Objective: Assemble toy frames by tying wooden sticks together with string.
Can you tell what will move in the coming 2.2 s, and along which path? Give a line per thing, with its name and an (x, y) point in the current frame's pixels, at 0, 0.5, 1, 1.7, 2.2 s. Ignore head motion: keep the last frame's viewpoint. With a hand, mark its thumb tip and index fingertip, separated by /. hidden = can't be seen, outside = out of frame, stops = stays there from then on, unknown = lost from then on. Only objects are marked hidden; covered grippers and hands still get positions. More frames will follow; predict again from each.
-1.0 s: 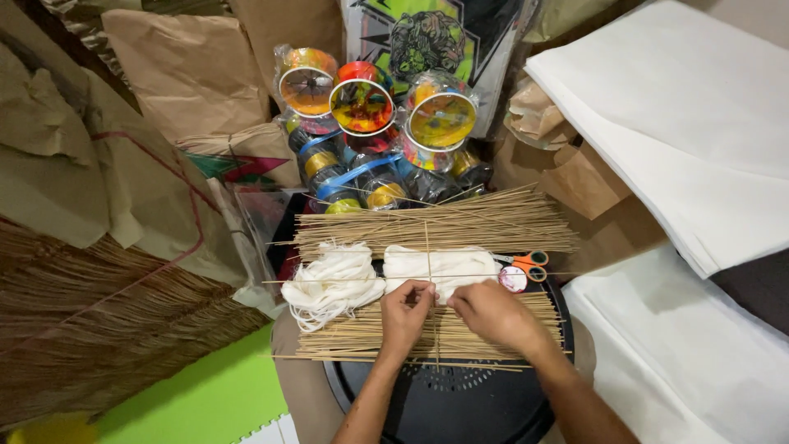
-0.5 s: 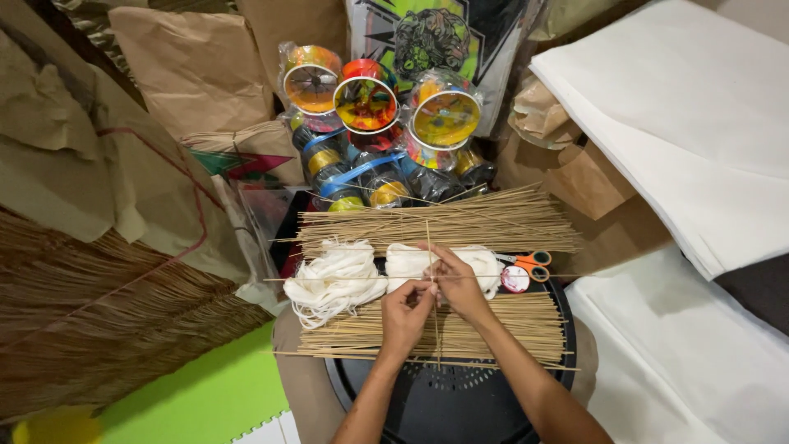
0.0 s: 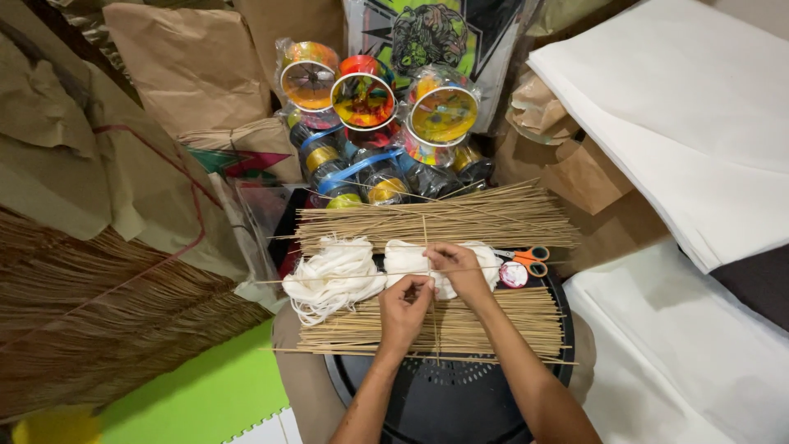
right hand: (426, 256)/(422, 252) (447, 304)/(440, 301) (419, 189)/(414, 196) (407, 225)/(403, 216) (444, 301)/(436, 281)

